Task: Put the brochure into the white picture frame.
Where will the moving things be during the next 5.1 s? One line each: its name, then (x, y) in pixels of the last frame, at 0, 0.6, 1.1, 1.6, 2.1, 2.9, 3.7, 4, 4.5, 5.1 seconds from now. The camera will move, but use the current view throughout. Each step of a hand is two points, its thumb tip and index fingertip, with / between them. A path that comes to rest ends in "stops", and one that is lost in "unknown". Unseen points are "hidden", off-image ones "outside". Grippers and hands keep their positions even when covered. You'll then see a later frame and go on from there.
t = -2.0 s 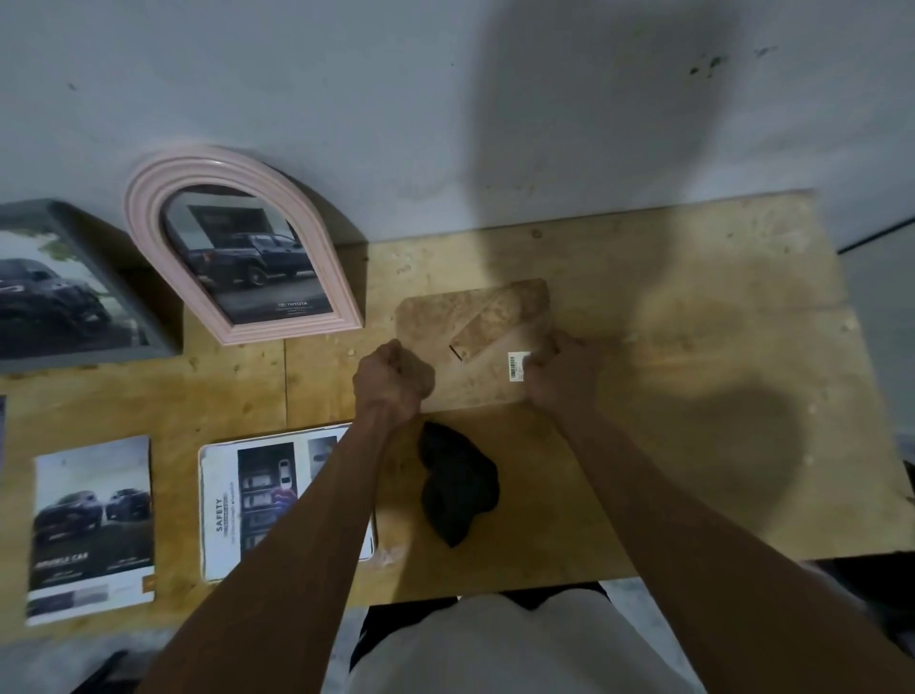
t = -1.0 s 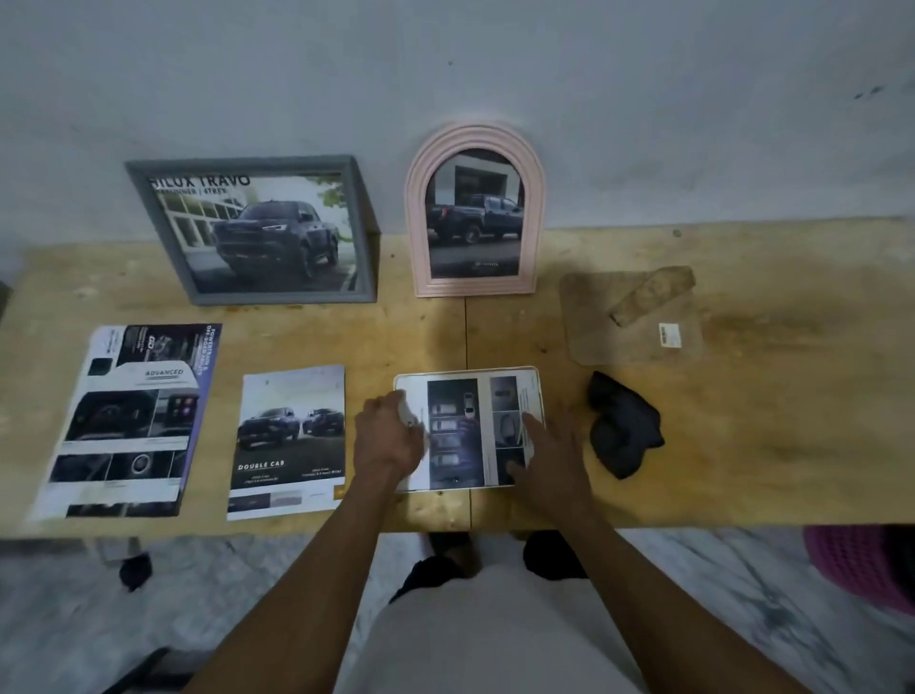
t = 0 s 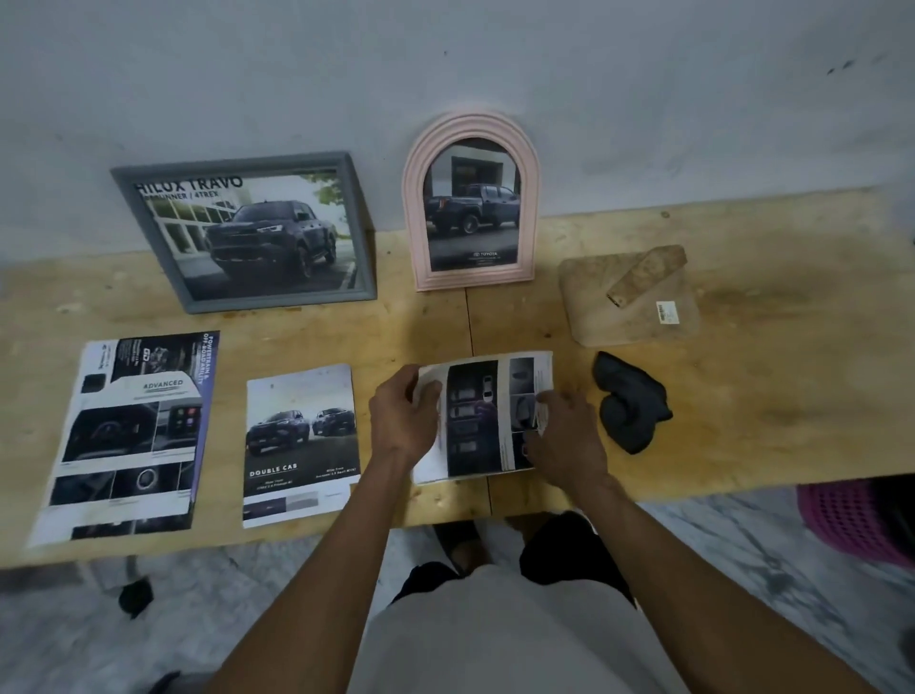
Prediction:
Safety brochure: (483, 415) (434, 433) (355, 488) (144, 472) (130, 447) stops
Double Cab truck brochure: (302, 445) (302, 445) (302, 445) (302, 445) (302, 445) (296, 437) (310, 440) (280, 441) (254, 498) (453, 455)
left hand: (432, 385)/(436, 391) (365, 422)/(339, 416) (318, 522)/(294, 510) (88, 493)/(71, 475) (60, 474)/(57, 446) (138, 443)/(134, 432) (266, 454)/(265, 439) (238, 468)/(239, 450) (239, 565)/(230, 547) (384, 483)/(366, 459)
right hand: (532, 432)/(540, 399) (471, 384)/(464, 385) (416, 470)/(398, 464) (199, 469)/(189, 460) (188, 458)/(165, 451) (245, 434)/(247, 425) (340, 446)/(357, 418) (329, 443)/(357, 417) (294, 534)/(321, 506) (518, 463)/(521, 434)

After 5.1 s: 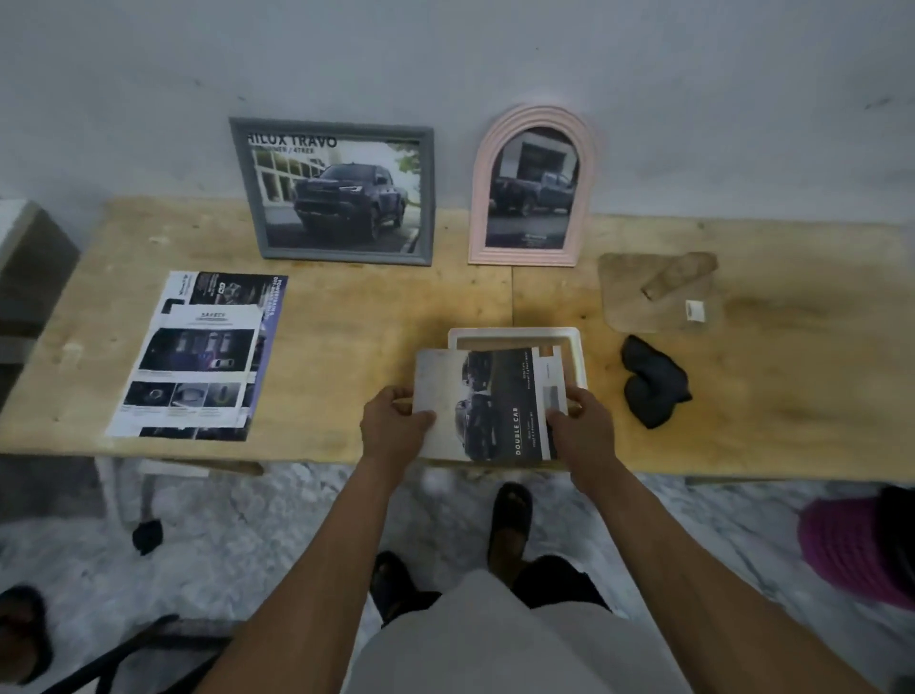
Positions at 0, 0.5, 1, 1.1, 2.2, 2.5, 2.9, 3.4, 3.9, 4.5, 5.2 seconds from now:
brown frame backing board with stand: (659, 292) (659, 292) (659, 292) (659, 292) (659, 292) (659, 292) (659, 292) (655, 291) (648, 300) (604, 322) (538, 392)
Double Cab truck brochure: (489, 405) (525, 380) (519, 379) (518, 378) (517, 380) (518, 377) stops
left hand: (430, 413)/(414, 393) (471, 389)/(455, 365) (470, 393)/(446, 367) (472, 398)/(447, 368) (475, 404)/(454, 365) (497, 378)/(470, 345) (595, 331)/(576, 307) (640, 299)/(637, 284) (619, 291)/(606, 286) (580, 317)/(559, 305) (472, 387)/(465, 377)
right hand: (552, 412)/(556, 389) (582, 382)/(591, 366) (578, 380)/(585, 364) (578, 381)/(584, 365) (572, 407)/(579, 375) (594, 405)/(612, 377) (686, 363)/(701, 344) (714, 303)/(719, 302) (719, 291)/(717, 294) (668, 294)/(685, 315) (571, 364)/(593, 386)

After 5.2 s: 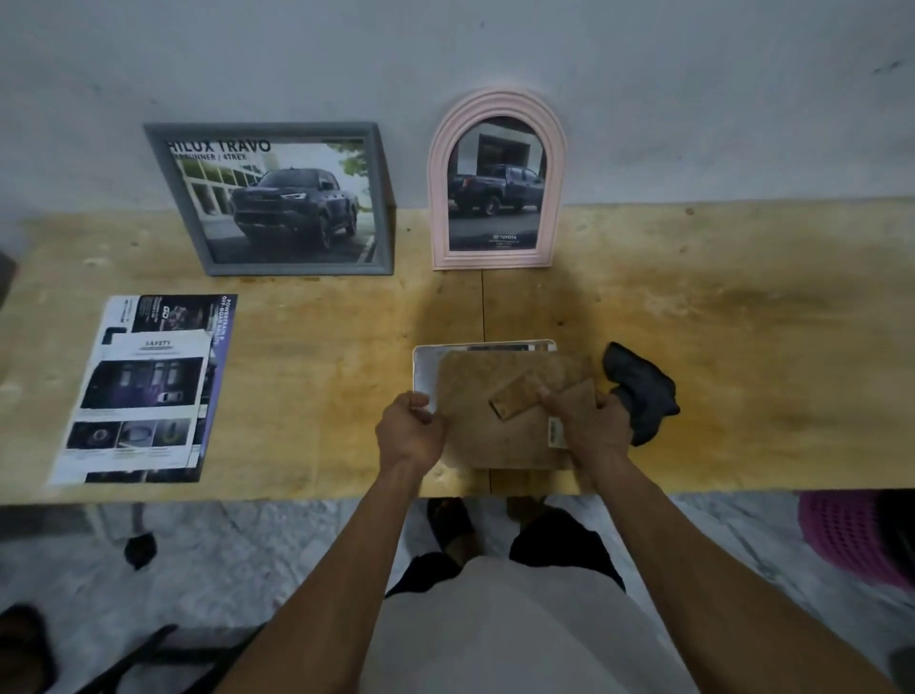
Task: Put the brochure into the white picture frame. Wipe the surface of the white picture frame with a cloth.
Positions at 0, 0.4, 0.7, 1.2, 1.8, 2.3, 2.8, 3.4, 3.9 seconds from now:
brown frame backing board with stand: (513, 409) (543, 397) (537, 395) (502, 397) (486, 398) (485, 400) (486, 400) (485, 400) (483, 371)
left hand: (437, 415)/(429, 403) (417, 407)/(412, 394) (417, 408)/(415, 396) (417, 411)/(414, 400) (422, 399)/(422, 402) (472, 426)/(426, 376) (459, 449)/(421, 369) (457, 428)/(433, 419) (417, 370)/(411, 374)
right hand: (543, 386)/(571, 405) (571, 372)/(607, 386) (566, 372)/(603, 384) (527, 371)/(573, 384) (512, 376)/(575, 376) (508, 414)/(529, 362) (537, 442)/(532, 364) (509, 437)/(525, 376) (497, 422)/(504, 383)

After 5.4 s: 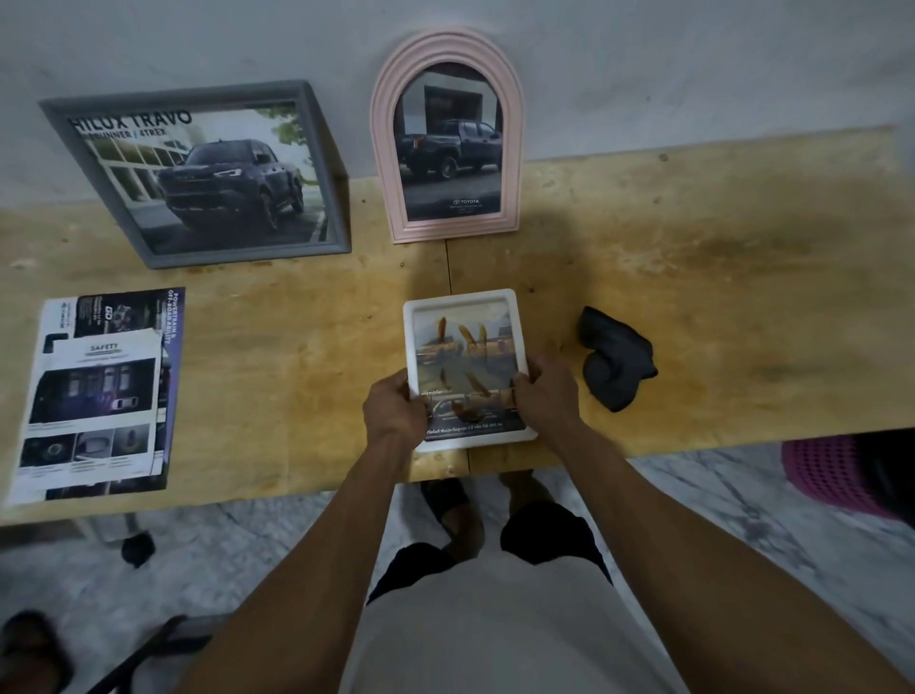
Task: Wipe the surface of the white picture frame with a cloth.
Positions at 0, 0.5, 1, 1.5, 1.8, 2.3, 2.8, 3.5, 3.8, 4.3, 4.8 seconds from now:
black cloth: (616, 358) (616, 358) (606, 332) (500, 298) (475, 308) (441, 337) (464, 405) (470, 355) (478, 411) (489, 324) (501, 371)
left hand: (409, 400)/(421, 372) (415, 381)/(409, 364) (412, 368)/(403, 339) stops
right hand: (520, 376)/(516, 376) (543, 357)/(545, 340) (590, 359)/(599, 324) (516, 302)/(516, 287) (485, 325)/(490, 308) (446, 357)/(436, 337) (468, 449)/(449, 424) (493, 406)/(471, 377) (498, 424)/(474, 409) (489, 348)/(490, 338) (502, 368)/(500, 343)

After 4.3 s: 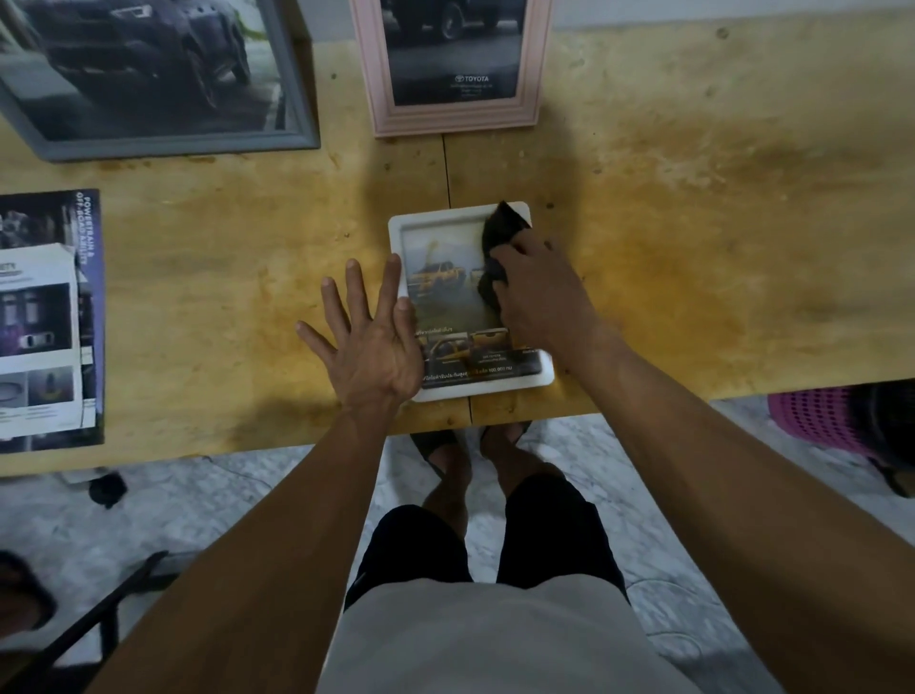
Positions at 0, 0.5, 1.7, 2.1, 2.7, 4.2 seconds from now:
black cloth: (500, 246) (515, 306) (435, 287) (499, 273) (431, 356) (599, 328)
right hand: (500, 276)/(500, 265) (519, 302)/(515, 270) (448, 333)/(432, 302) (491, 333)/(496, 295) (429, 373)/(427, 346) (537, 374)/(543, 373)

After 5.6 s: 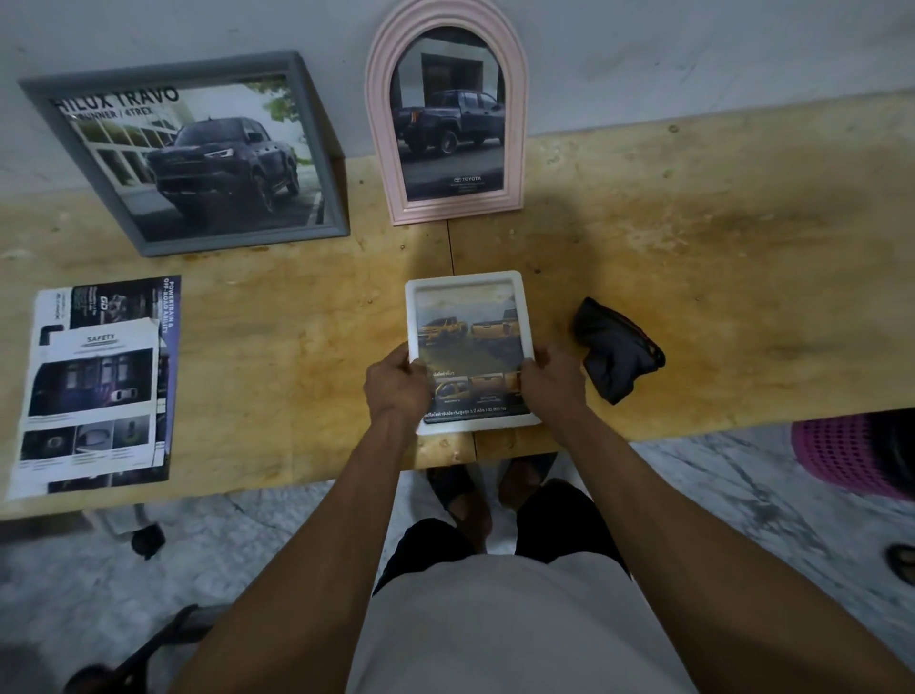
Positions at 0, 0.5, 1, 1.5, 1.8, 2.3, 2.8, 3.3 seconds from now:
Double Cab truck brochure: (470, 352) (477, 325) (511, 219) (693, 71) (704, 81) (644, 101) (638, 108) (634, 111)
white picture frame: (470, 352) (477, 326) (512, 220) (700, 69) (712, 76) (650, 94) (644, 102) (640, 105)
left hand: (411, 362)/(414, 343) (417, 340)/(411, 322) (431, 223)/(437, 218) (611, 96)/(603, 63) (646, 104)/(642, 70) (598, 118)/(590, 91) (594, 128)/(587, 102) (594, 129)/(580, 103)
right hand: (529, 362)/(522, 351) (546, 335)/(546, 320) (599, 239)/(602, 219) (802, 107)/(790, 83) (782, 104)/(783, 78) (707, 121)/(708, 94) (700, 122)/(699, 96) (693, 128)/(695, 97)

